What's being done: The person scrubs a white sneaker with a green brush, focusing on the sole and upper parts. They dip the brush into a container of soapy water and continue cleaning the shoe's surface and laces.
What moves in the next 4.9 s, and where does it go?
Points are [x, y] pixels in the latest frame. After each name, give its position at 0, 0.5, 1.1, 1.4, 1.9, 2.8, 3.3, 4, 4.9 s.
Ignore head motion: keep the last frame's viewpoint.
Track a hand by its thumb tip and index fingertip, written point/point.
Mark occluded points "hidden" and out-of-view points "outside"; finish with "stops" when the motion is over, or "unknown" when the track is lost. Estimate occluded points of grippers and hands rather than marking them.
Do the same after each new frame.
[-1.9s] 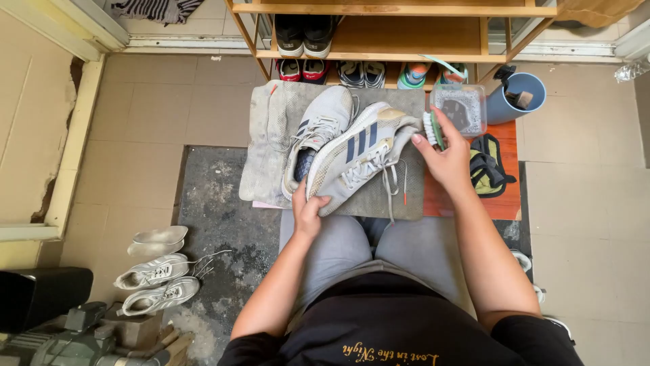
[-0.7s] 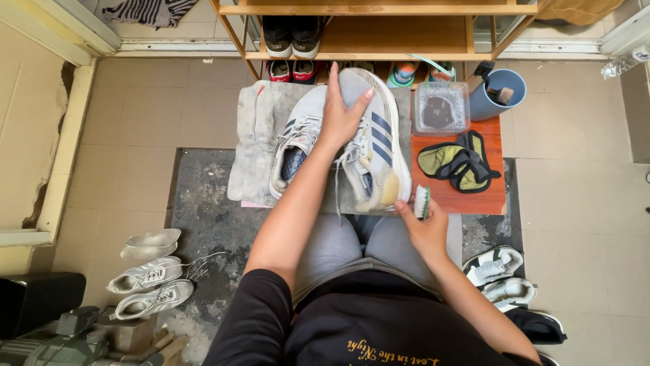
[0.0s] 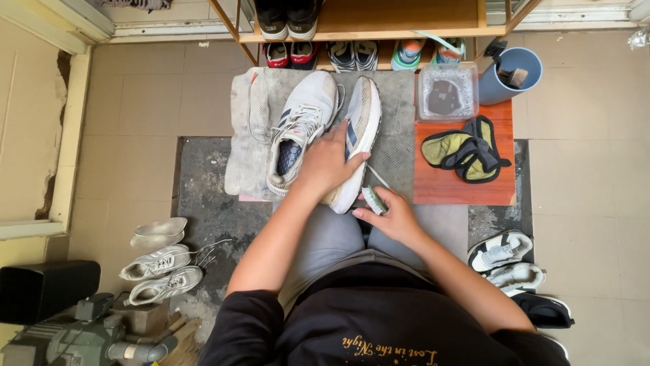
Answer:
white sneaker with navy stripes: [355, 140] [365, 165] stops
green scrub brush: [374, 201] [422, 150] [427, 139] [429, 120] [431, 115] [430, 106] [403, 144] [432, 119] [443, 137]
left hand: [366, 155]/[343, 123] [376, 187]/[367, 148] [391, 177]/[376, 148] [395, 176]/[378, 142] [395, 183]/[370, 157] [395, 187]/[370, 161] [396, 186]/[372, 162] [394, 184]/[370, 159] [393, 185]/[375, 143]
right hand: [353, 213]/[360, 198] [412, 157]/[424, 138] [404, 150]/[405, 128] [397, 138]/[396, 115] [399, 137]/[401, 117] [397, 135]/[416, 111] [374, 177]/[387, 149] [396, 136]/[423, 118] [410, 137]/[431, 121]

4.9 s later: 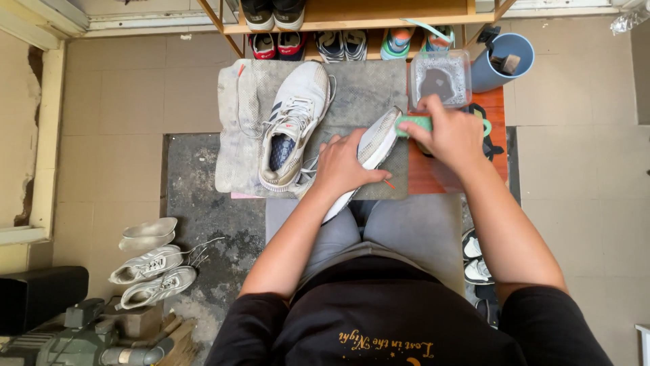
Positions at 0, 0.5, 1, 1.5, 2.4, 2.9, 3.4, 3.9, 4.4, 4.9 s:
white sneaker with navy stripes: [363, 161] [360, 159] [362, 159] [360, 159] [365, 161] [399, 128] [380, 123] [375, 134] [373, 132] [379, 122]
green scrub brush: [437, 126] [404, 158] [412, 131] [400, 150] [448, 123] [471, 109] [457, 102] [473, 66] [458, 69] [453, 93]
left hand: [388, 177]/[368, 134] [384, 174]/[368, 135] [384, 175]/[367, 133] [381, 172]/[367, 133] [354, 210]/[339, 159] [382, 163]/[370, 131] [399, 138]/[383, 104] [409, 137]/[399, 102] [407, 132]/[396, 97] [394, 134]/[381, 95]
right hand: [403, 128]/[425, 110] [380, 164]/[389, 148] [405, 127]/[395, 106] [388, 154]/[381, 131] [453, 120]/[450, 119] [467, 112]/[452, 115] [478, 110]/[453, 74] [421, 96]/[426, 72] [410, 106]/[409, 84] [398, 130]/[396, 101]

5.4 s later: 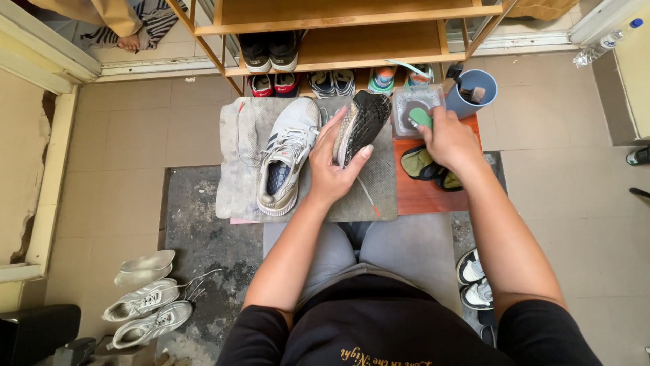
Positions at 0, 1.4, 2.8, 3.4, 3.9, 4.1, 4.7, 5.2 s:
white sneaker with navy stripes: [360, 130] [356, 149] [366, 167] [359, 167] [358, 165] [367, 166] [366, 169] [372, 170]
green scrub brush: [427, 122] [432, 124] [425, 107] [409, 129] [413, 131] [441, 100] [431, 121] [457, 99]
left hand: [369, 147]/[349, 115] [380, 157]/[355, 129] [419, 174]/[390, 132] [402, 170]/[385, 133] [405, 172]/[389, 141] [409, 165]/[390, 135] [409, 170]/[393, 139] [409, 173]/[390, 141]
right hand: [422, 129]/[432, 117] [438, 118]/[439, 123] [380, 151]/[414, 109] [371, 159]/[383, 125] [367, 166]/[380, 128] [385, 133]/[418, 73] [383, 159]/[397, 109] [405, 133]/[435, 53]

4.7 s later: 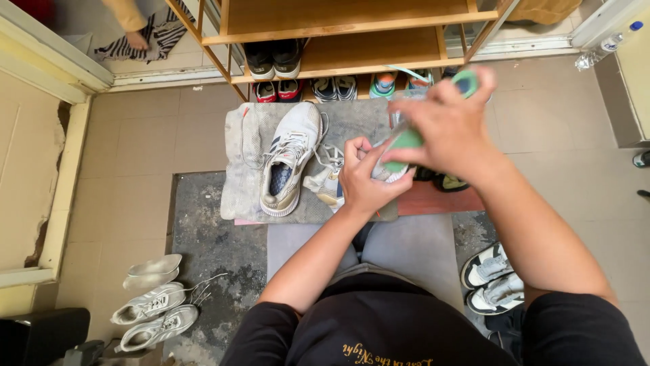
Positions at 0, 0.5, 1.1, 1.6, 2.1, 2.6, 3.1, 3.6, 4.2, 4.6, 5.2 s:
white sneaker with navy stripes: [366, 170] [372, 171] [371, 172] [371, 175] [366, 174] [366, 183] [369, 177] [358, 186] [355, 178] [345, 159] [343, 148]
green scrub brush: [427, 122] [450, 100] [455, 107] [436, 126] [450, 110] [428, 131] [400, 152] [383, 161] [377, 162] [374, 158] [365, 163]
left hand: [408, 170]/[391, 140] [408, 173]/[389, 142] [410, 175]/[393, 144] [408, 180]/[387, 157] [399, 179]/[382, 153] [385, 204]/[376, 178] [366, 198]/[367, 167] [372, 206]/[354, 181] [372, 204]/[352, 184] [374, 190]/[359, 170] [374, 186]/[356, 176]
right hand: [381, 159]/[394, 111] [401, 133]/[428, 57] [399, 139]/[428, 57] [391, 147]/[400, 83] [400, 125]/[431, 69] [386, 152]/[404, 116] [400, 140]/[401, 143] [390, 152]/[378, 153] [384, 154]/[371, 158] [379, 150]/[367, 150] [367, 155]/[355, 149]

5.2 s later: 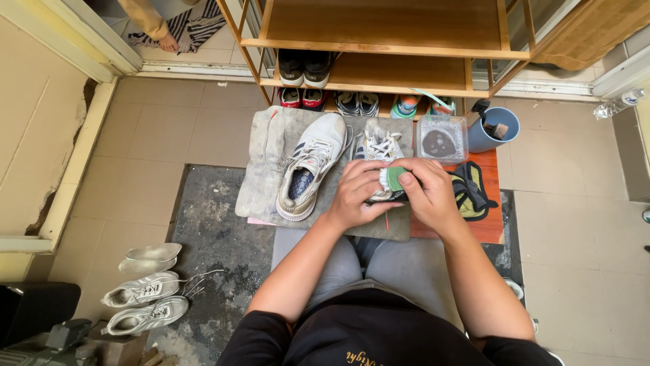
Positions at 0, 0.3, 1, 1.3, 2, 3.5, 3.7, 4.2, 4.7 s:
white sneaker with navy stripes: [378, 161] [384, 159] [388, 154] [385, 153] [382, 154] [397, 171] [397, 156] [399, 147] [376, 164]
green scrub brush: [398, 179] [420, 170] [460, 163] [435, 174] [451, 153] [434, 149] [481, 117] [439, 149] [404, 169]
left hand: [403, 202]/[387, 190] [406, 198]/[396, 180] [415, 183]/[418, 165] [412, 180]/[415, 158] [402, 173]/[402, 143] [405, 170]/[394, 119] [403, 171]/[390, 123] [396, 196]/[414, 194] [364, 222]/[371, 207]
right hand: [402, 170]/[389, 164] [410, 166]/[409, 157] [408, 169]/[450, 152] [382, 187]/[419, 171] [414, 162]/[452, 148] [393, 147]/[426, 138] [501, 100]/[490, 107] [452, 144]/[434, 151] [406, 174]/[406, 168]

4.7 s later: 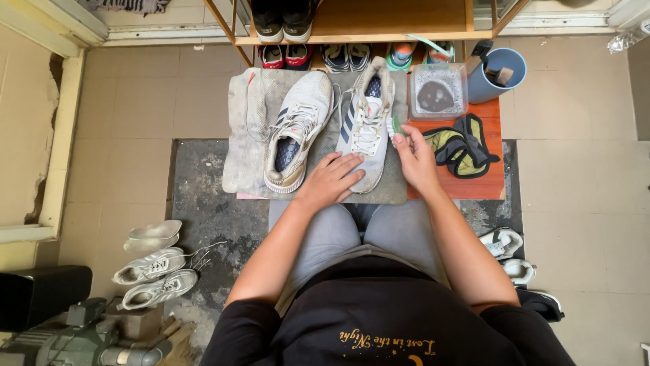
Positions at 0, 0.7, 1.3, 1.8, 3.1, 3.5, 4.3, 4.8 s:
green scrub brush: [397, 128] [380, 169] [383, 171] [443, 112] [370, 171] [374, 166] [374, 187] [384, 167]
left hand: [357, 189]/[363, 172] [378, 187]/[342, 132] [382, 198]/[343, 133] [384, 195]/[343, 132] [376, 200]/[340, 135] stops
right hand: [400, 134]/[399, 127] [374, 176]/[371, 161] [381, 177]/[378, 167] [440, 121]/[454, 104] [368, 179]/[359, 163] [369, 173]/[365, 155] [373, 195]/[368, 186] [384, 175]/[384, 162]

